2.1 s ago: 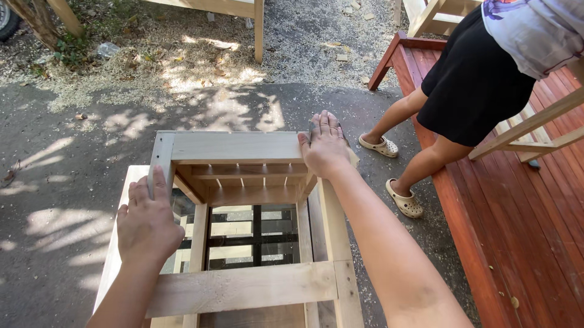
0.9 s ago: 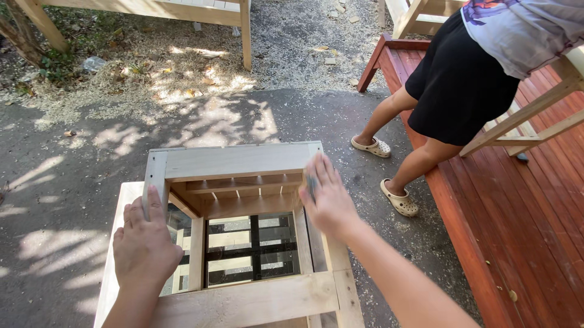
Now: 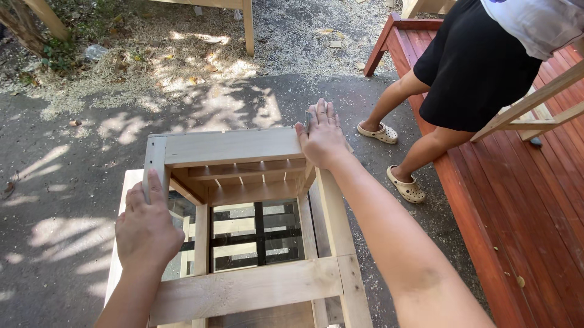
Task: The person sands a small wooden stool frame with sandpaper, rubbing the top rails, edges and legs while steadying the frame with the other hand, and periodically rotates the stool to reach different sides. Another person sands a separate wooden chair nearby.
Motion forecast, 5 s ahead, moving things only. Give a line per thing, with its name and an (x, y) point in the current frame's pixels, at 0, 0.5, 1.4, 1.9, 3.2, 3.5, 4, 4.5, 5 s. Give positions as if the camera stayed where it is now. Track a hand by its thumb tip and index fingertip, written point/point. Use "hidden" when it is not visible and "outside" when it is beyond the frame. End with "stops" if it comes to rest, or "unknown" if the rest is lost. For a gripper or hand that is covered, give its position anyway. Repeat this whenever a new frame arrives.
sheet of sandpaper: (321, 126) (325, 168) (327, 175) (328, 176) (332, 206) (326, 178) (325, 174) (325, 159) (323, 150)
left hand: (168, 229)/(145, 171) (171, 229)/(148, 170) (173, 221)/(151, 162) (176, 218)/(152, 161) (177, 217)/(155, 161) (173, 219)/(151, 163) (177, 214)/(151, 164) (178, 222)/(152, 164) (172, 220)/(151, 167)
right hand: (298, 126)/(312, 105) (308, 176)/(318, 147) (316, 189)/(318, 168) (315, 193)/(317, 172) (324, 222)/(320, 199) (318, 194)/(315, 174) (316, 185)/(313, 166) (316, 174)/(311, 154) (312, 160)/(321, 132)

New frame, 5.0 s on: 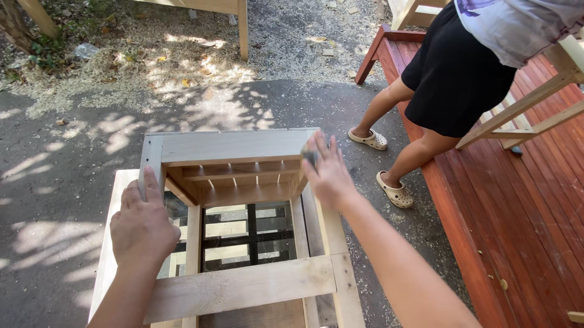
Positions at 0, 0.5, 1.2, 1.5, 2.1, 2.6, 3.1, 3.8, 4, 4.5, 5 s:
small wooden stool frame: (237, 237) (237, 237) (243, 231) (246, 224) (243, 225) (241, 223) (245, 222) (244, 212) (243, 220) (245, 233) (245, 233)
sheet of sandpaper: (316, 155) (326, 227) (335, 246) (336, 221) (344, 289) (335, 261) (337, 232) (340, 253) (330, 199) (327, 195) (325, 190)
left hand: (162, 222)/(143, 168) (167, 222)/(143, 168) (179, 207)/(149, 158) (175, 210)/(148, 180) (169, 242)/(135, 218) (201, 257)/(141, 217) (211, 258)/(150, 219) (219, 258)/(194, 211) (218, 261)/(192, 214) (220, 261)/(192, 217) (222, 265)/(194, 219)
right hand: (304, 164)/(314, 137) (318, 243)/(325, 206) (323, 262)/(332, 223) (318, 228)/(329, 196) (319, 300)/(327, 260) (318, 264)/(333, 229) (324, 233)/(343, 206) (321, 264)/(335, 229) (311, 203)/(325, 177) (315, 210)/(314, 191) (312, 202)/(315, 192)

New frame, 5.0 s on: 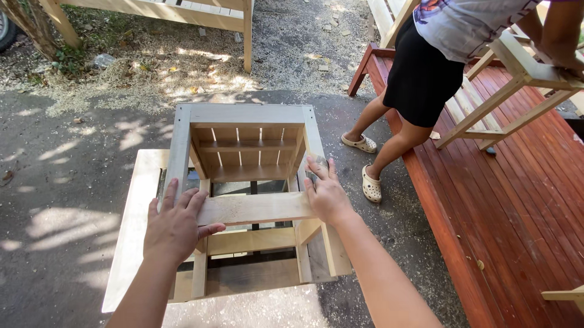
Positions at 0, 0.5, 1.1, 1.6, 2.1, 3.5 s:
small wooden stool frame: (248, 195) (248, 195) (248, 195) (248, 195) (253, 210) (231, 216)
sheet of sandpaper: (318, 172) (319, 176) (340, 155) (311, 152) (296, 168) (287, 181)
left hand: (227, 229)/(203, 192) (228, 229)/(203, 193) (232, 234)/(207, 196) (205, 199)/(191, 180) (195, 181)/(189, 172) (286, 178)/(301, 180)
right hand: (306, 182)/(309, 175) (305, 185)/(308, 165) (307, 176)/(316, 172) (312, 155)/(317, 166) (319, 140)/(306, 148) (299, 167)/(311, 153)

